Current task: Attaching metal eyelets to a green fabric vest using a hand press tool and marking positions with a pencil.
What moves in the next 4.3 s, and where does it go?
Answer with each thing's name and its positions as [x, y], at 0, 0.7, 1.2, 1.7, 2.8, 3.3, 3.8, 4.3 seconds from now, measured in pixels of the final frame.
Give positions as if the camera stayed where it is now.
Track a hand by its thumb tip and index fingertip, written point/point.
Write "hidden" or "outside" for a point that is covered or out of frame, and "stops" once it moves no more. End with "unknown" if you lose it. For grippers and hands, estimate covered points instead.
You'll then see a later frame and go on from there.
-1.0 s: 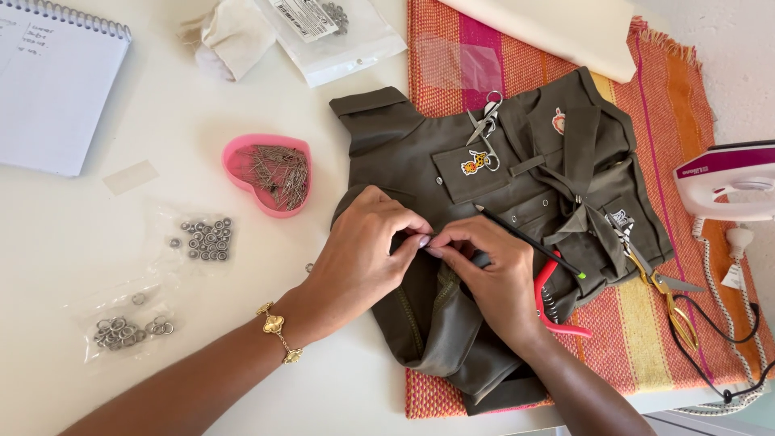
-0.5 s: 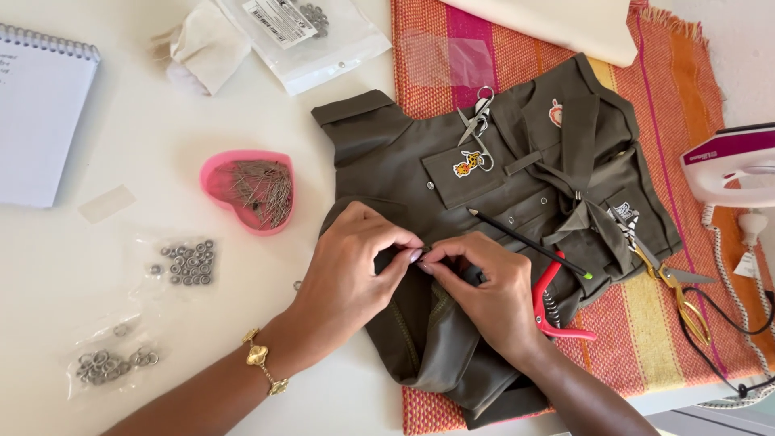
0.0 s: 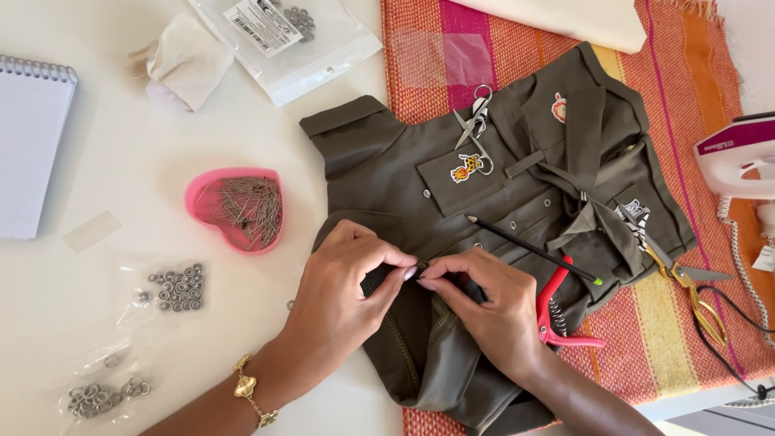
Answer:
olive green fabric vest: [490, 228] [493, 213] [489, 212] [487, 199] [479, 222] [472, 223] [478, 224] [488, 214]
left hand: [412, 268]/[410, 266] [421, 299]/[415, 292] [395, 321]/[411, 310] [411, 279]/[418, 267] [399, 259]/[400, 268] [401, 256]/[397, 265] [402, 264]/[400, 269] [409, 288]/[402, 286]
right hand: [423, 279]/[428, 277] [426, 283]/[427, 274] [424, 285]/[441, 290] [420, 276]/[436, 276] [416, 266]/[420, 271] [417, 268]/[419, 273] [416, 272]/[424, 263] [422, 284]/[433, 287]

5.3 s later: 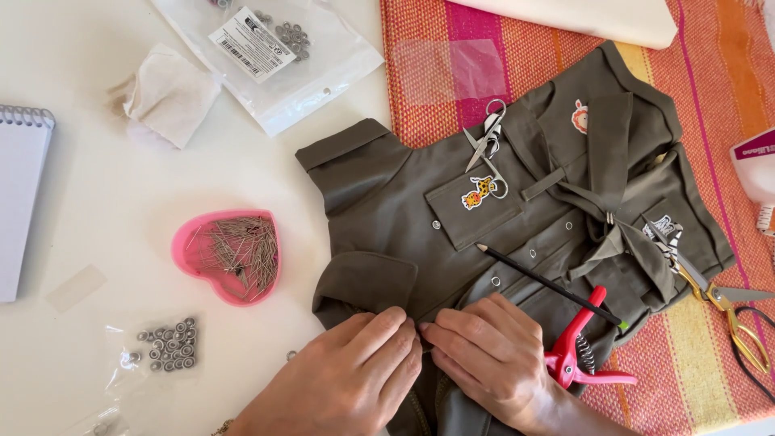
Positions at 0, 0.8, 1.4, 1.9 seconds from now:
olive green fabric vest: [503, 248] [505, 259] [493, 265] [490, 265]
left hand: [403, 358]/[409, 345] [420, 324]/[407, 312] [415, 318]/[391, 298] [414, 315]/[388, 295]
right hand: [425, 336]/[428, 330] [442, 322]/[444, 321] [433, 313]/[436, 319] [429, 315]/[433, 325]

